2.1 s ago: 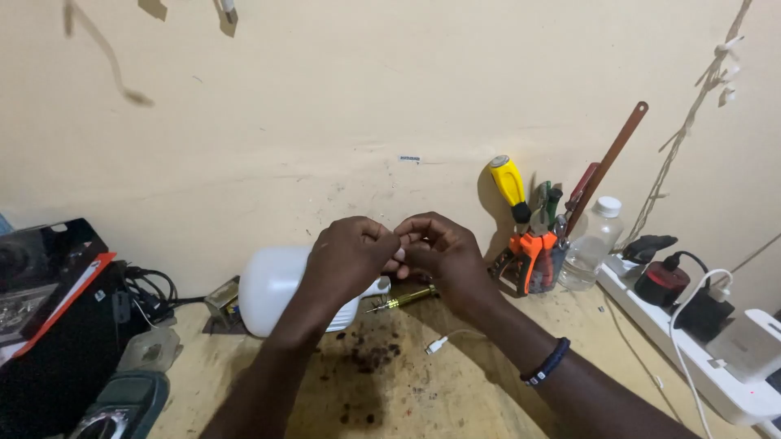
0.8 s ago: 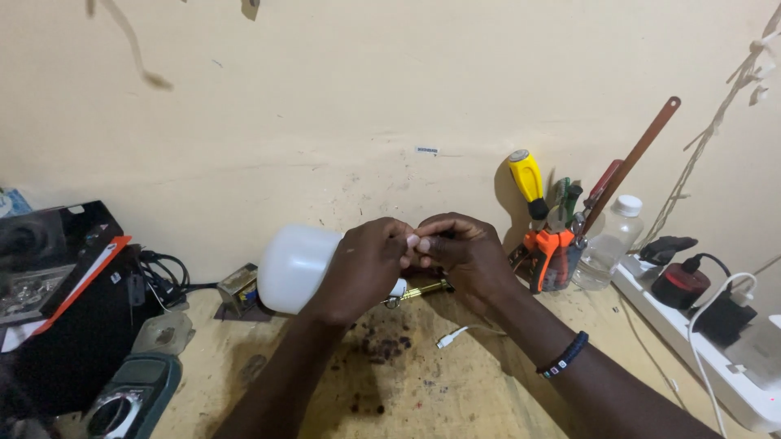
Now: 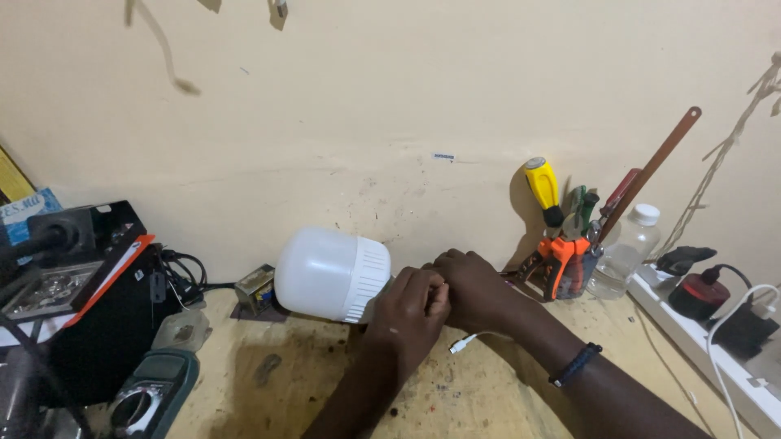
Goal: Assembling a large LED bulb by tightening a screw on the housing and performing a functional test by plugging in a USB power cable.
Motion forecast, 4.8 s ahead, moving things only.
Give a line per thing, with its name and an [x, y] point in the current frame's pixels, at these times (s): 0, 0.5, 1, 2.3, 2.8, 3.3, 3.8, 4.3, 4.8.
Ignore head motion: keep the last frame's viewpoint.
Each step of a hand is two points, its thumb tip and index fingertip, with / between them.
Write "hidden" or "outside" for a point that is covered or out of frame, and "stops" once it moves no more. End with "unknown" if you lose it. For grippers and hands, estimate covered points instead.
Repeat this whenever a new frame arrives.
large white LED bulb: [334, 277] [334, 277] [334, 277] [334, 277] [334, 277] [334, 277] [334, 277] [327, 301] [327, 331]
small gold precision screwdriver: [453, 255] [461, 230] [475, 222] [460, 231] [457, 233] [454, 238] [466, 229] [476, 223] [477, 224]
tiny metal screw: hidden hidden hidden [430, 273] [430, 274] [430, 277] [437, 265] [427, 258] [424, 251]
left hand: [437, 289]/[439, 290] [430, 292]/[429, 291] [425, 278]/[424, 276] [426, 280]/[423, 279] [427, 281]/[426, 279] [426, 284]/[424, 283] [431, 274]/[414, 264] [386, 277]/[376, 269] [393, 303]/[382, 295]
right hand: [433, 302]/[436, 298] [462, 213]/[465, 221] [470, 214]/[478, 190] [457, 228]/[462, 197] [454, 234]/[457, 201] [444, 247]/[449, 208] [454, 237]/[463, 203] [465, 225]/[481, 194] [463, 228]/[483, 196]

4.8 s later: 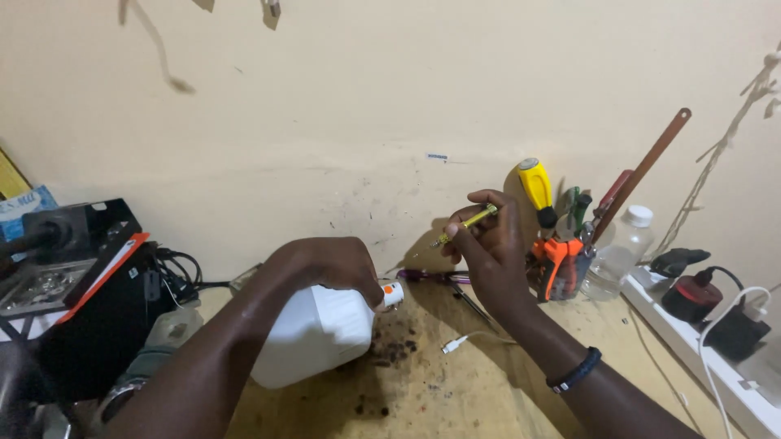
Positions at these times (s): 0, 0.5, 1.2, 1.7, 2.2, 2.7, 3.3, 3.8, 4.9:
large white LED bulb: [317, 329] [336, 324] [369, 294] [367, 303] [361, 306] [363, 307] [367, 304] [363, 300] [354, 288]
small gold precision screwdriver: [466, 224] [470, 223] [491, 212] [480, 204] [450, 187] [437, 207] [428, 213] [408, 189] [390, 203]
tiny metal screw: [415, 251] [412, 244] [428, 221] [412, 216] [386, 215] [373, 224] [374, 225] [364, 214] [340, 213]
left hand: [384, 303]/[375, 295] [372, 265]/[369, 269] [371, 226]/[368, 222] [372, 238]/[382, 195] [362, 242]/[374, 201] [361, 238]/[368, 203] [366, 238]/[373, 201] [357, 232]/[364, 199] [339, 227]/[333, 194]
right hand: [454, 228]/[474, 196] [460, 225]/[485, 195] [482, 210]/[512, 186] [469, 204]/[503, 177] [436, 187]/[461, 153] [430, 208]/[457, 178] [418, 215]/[442, 184] [391, 199]/[412, 175] [380, 205]/[381, 200]

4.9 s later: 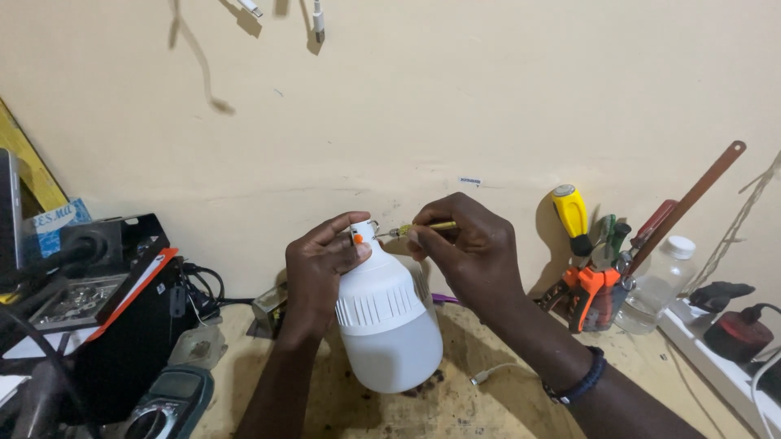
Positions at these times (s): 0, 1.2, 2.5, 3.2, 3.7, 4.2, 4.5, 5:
small gold precision screwdriver: [426, 228] [443, 215] [443, 219] [439, 219] [442, 219] [441, 220] [442, 220] [436, 216]
left hand: [368, 249]/[363, 215] [384, 251]/[379, 217] stops
right hand: [415, 230]/[417, 225] [429, 213]/[428, 204] [424, 222]/[422, 202] [425, 228]/[422, 198] [429, 225]/[425, 206] [424, 213]/[427, 212] [419, 215]/[425, 204] [421, 233]/[424, 182]

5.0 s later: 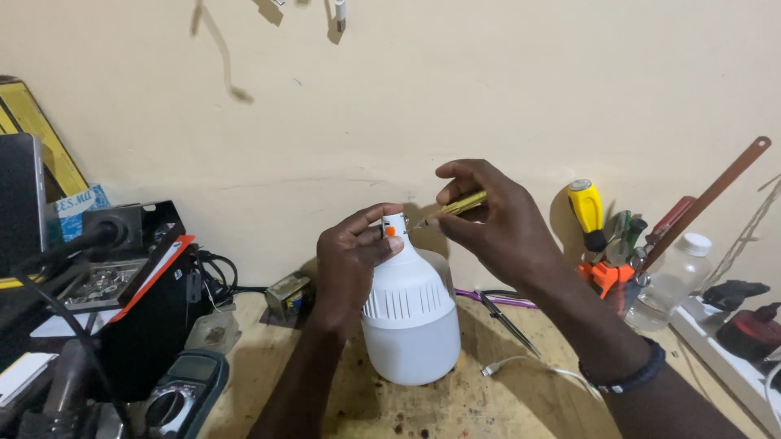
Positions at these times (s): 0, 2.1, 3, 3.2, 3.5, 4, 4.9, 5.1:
large white LED bulb: [409, 310] [443, 308] stops
small gold precision screwdriver: [454, 207] [441, 267] [478, 277] [496, 262] [517, 215] [454, 207] stops
left hand: [399, 239]/[396, 206] [594, 303]/[592, 310] [675, 348]/[668, 347] [621, 274]/[603, 266] [405, 223]/[404, 221] [401, 239]/[400, 234] [404, 244]/[403, 234] [406, 244]/[405, 233]
right hand: [439, 223]/[442, 173] [426, 284]/[430, 262] [451, 287]/[458, 269] [481, 266]/[482, 250] [497, 209]/[522, 186] [436, 206]/[455, 176] stops

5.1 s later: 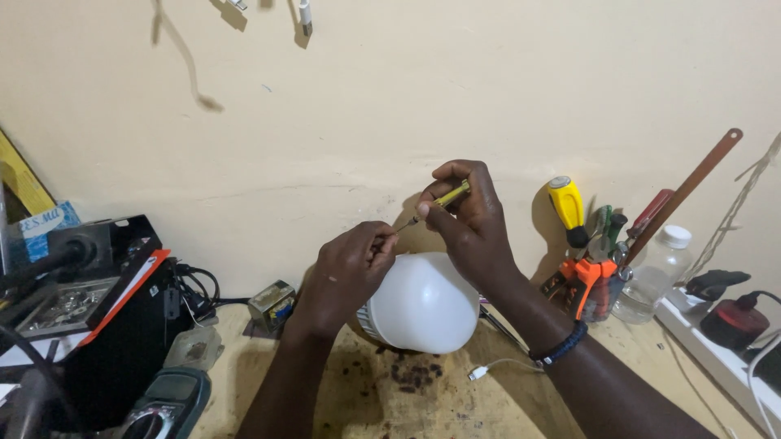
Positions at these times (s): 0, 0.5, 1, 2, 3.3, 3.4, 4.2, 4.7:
large white LED bulb: [419, 302] [415, 301] [422, 295] [431, 313] [406, 320] [404, 320] [403, 319] [413, 315]
small gold precision screwdriver: [442, 201] [463, 188] [470, 191] [451, 201] [450, 216] [448, 216] [448, 214] [459, 202]
tiny metal screw: [394, 233] [394, 235] [409, 223] [391, 240] [387, 243] [386, 242] [386, 240] hidden
left hand: [392, 244]/[391, 232] [345, 323]/[376, 273] [381, 333]/[383, 299] [381, 266]/[390, 238] [388, 246]/[395, 220] [389, 246]/[396, 219] [387, 243]/[394, 214] [392, 233]/[399, 214]
right hand: [424, 205]/[436, 174] [446, 188]/[463, 159] [452, 191]/[473, 162] [432, 202]/[453, 168] [430, 213]/[462, 188] [428, 212]/[460, 189] [429, 210]/[461, 186] [443, 199]/[473, 177]

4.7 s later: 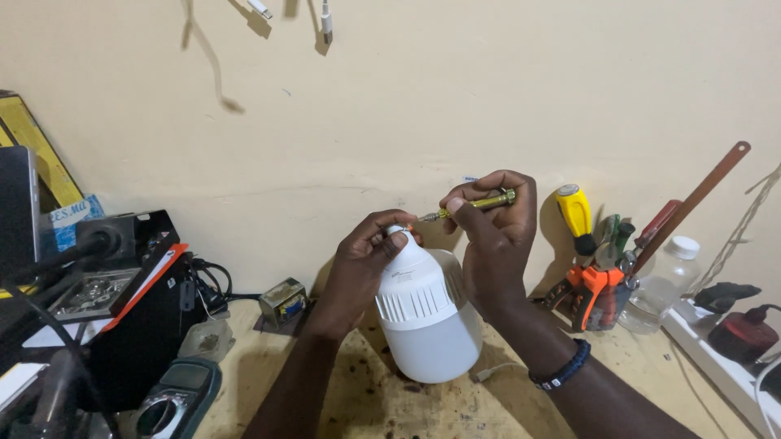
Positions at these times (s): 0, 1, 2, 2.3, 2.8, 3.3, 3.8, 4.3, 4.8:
small gold precision screwdriver: [471, 205] [463, 206] [456, 210] [454, 211] [454, 212] [445, 213] [434, 213] stops
left hand: [404, 233]/[411, 216] [410, 231]/[409, 217] [420, 254]/[408, 210] [421, 252]/[409, 209] [417, 242]/[413, 209] [420, 240]/[418, 227] stops
right hand: [455, 201]/[485, 181] [444, 204]/[469, 182] [440, 209]/[461, 186] [440, 212]/[459, 189] [438, 212]/[454, 192] [430, 211]/[445, 195] [428, 220]/[431, 206] [435, 217]/[408, 201] [437, 214]/[414, 191]

